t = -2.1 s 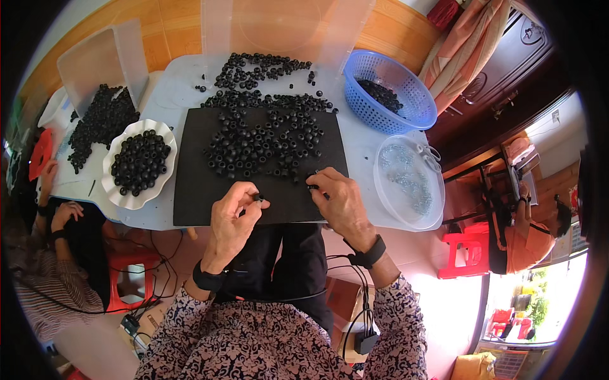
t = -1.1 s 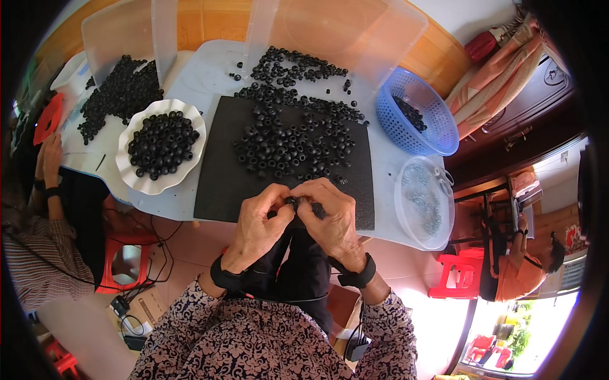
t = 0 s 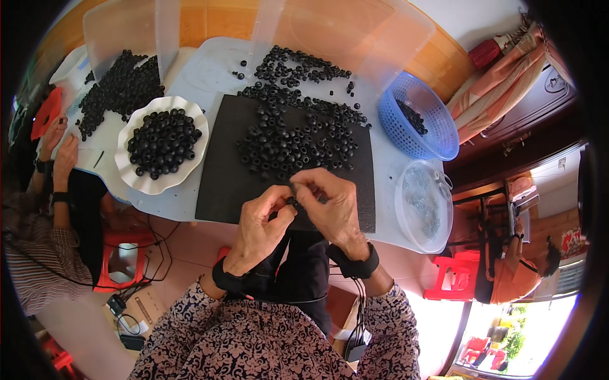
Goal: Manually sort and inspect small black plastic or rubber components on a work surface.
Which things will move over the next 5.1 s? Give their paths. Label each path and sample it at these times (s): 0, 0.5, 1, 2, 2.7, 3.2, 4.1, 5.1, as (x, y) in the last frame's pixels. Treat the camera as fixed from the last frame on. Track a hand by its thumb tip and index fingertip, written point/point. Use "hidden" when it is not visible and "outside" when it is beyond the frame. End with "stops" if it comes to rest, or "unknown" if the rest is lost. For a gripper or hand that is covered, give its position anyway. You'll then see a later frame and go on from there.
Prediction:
right hand: (301, 187)/(298, 180) (310, 181)/(304, 171) (308, 203)/(306, 195) (302, 205)/(293, 197) (304, 202)/(294, 196) (299, 202)/(293, 191) (292, 209)/(298, 192) (338, 155)/(335, 144)

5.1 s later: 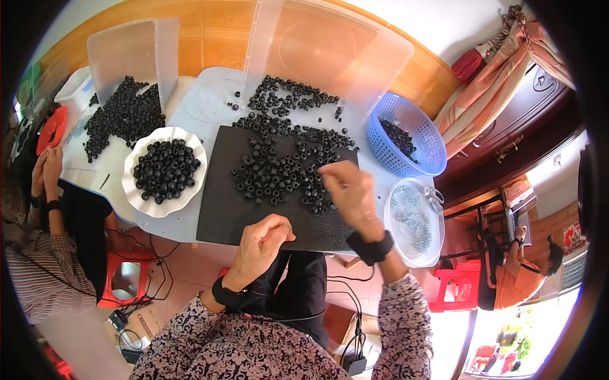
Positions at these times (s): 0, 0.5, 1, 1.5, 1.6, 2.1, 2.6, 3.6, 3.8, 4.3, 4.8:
left hand: (284, 228)/(288, 230) (287, 226)/(291, 228) (287, 226)/(288, 213) (284, 227)/(284, 216) (283, 228)/(284, 217) (288, 225)/(286, 222) (282, 226)/(284, 221) (287, 230)/(288, 223) stops
right hand: (327, 180)/(324, 170) (298, 196)/(292, 186) (296, 215)/(291, 209) (290, 225)/(289, 220) (291, 225)/(289, 221) (291, 231)/(289, 219) (290, 231)/(290, 218) (333, 210)/(332, 203) (304, 222)/(301, 213) (299, 229)/(292, 219) (297, 215)/(293, 209)

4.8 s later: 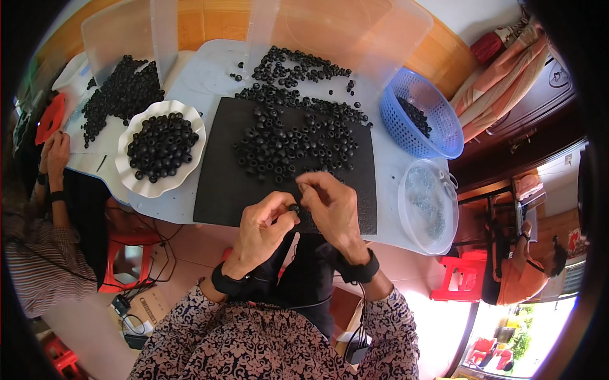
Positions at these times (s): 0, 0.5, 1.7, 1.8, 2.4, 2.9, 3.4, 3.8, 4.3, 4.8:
right hand: (304, 193)/(299, 187) (300, 182)/(288, 173) (309, 204)/(307, 193) (308, 208)/(305, 196) (314, 207)/(312, 198) (300, 200)/(295, 191) (298, 202)/(292, 193) (297, 205)/(294, 190) (290, 214)/(294, 190) (292, 207)/(295, 190)

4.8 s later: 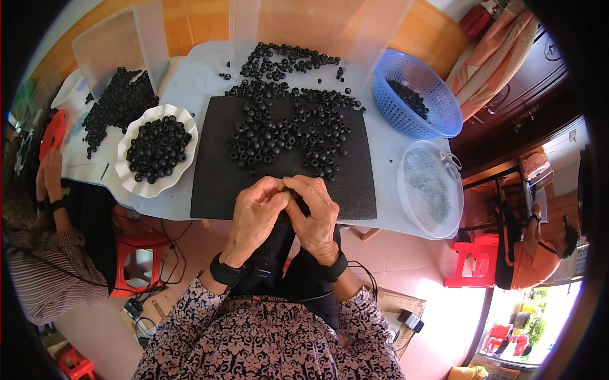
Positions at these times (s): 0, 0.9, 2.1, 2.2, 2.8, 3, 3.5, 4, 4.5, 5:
left hand: (284, 196)/(290, 190) (280, 189)/(289, 196) (274, 185)/(282, 189) (273, 185)/(281, 189) (276, 187)/(283, 190) (263, 184)/(271, 186) (261, 182)/(268, 181) (261, 185)/(268, 184) (264, 186)/(270, 185) (287, 195)/(291, 195)
right hand: (288, 197)/(288, 179) (361, 136)/(362, 123) (427, 187)/(439, 173) (432, 191)/(444, 179) (410, 188)/(425, 178) (409, 187)/(426, 174) (398, 180)/(420, 172) (402, 169)/(416, 160) (411, 164)/(415, 160) (411, 156)/(407, 157)

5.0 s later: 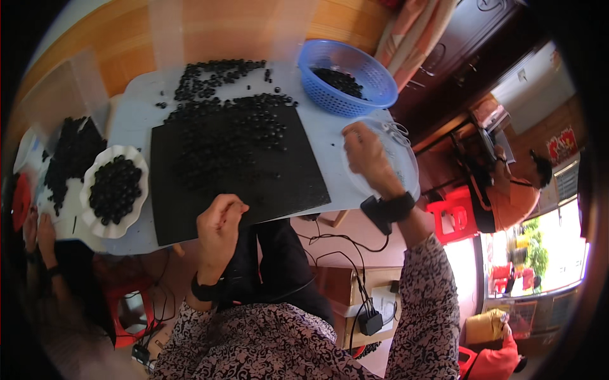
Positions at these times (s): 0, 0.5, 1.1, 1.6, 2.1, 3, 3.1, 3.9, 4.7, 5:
left hand: (238, 203)/(242, 202) (238, 205)/(242, 204) (235, 202)/(238, 202) (237, 203)/(240, 204) (237, 203)/(240, 199) (259, 206)/(261, 200) (258, 201)/(259, 195) (255, 201)/(255, 193) (259, 206)/(259, 199) (260, 207)/(260, 198)
right hand: (348, 135)/(345, 136) (275, 161)/(278, 155) (285, 165)/(282, 154) (278, 173)/(274, 161) (264, 194)/(258, 178) (288, 191)/(286, 176) (287, 189)/(285, 174) (288, 190)/(288, 179) (293, 181)/(295, 176) (297, 176)/(297, 174)

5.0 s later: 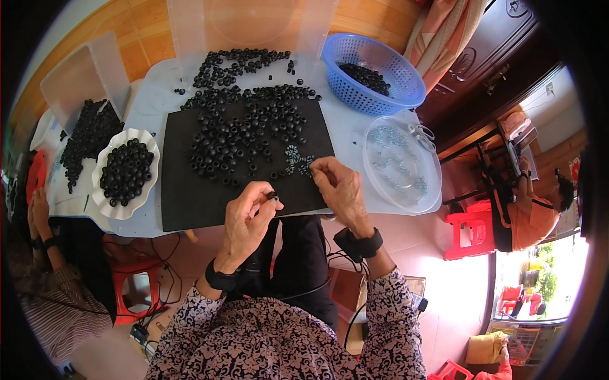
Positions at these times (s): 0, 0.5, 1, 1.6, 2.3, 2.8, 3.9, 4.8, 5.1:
left hand: (272, 201)/(273, 192) (274, 202)/(274, 194) (274, 203)/(276, 194) (277, 206)/(279, 195) (269, 214)/(269, 202) (265, 210)/(266, 200) (268, 201)/(272, 195) (267, 196)/(272, 195) (266, 192)/(272, 193)
right hand: (315, 173)/(315, 171) (310, 185)/(315, 180) (287, 199)/(284, 189) (286, 198)/(281, 193) (280, 161)/(273, 154) (288, 195)/(284, 189) (277, 196)/(270, 186) (268, 201)/(266, 183) (267, 202)/(267, 182)

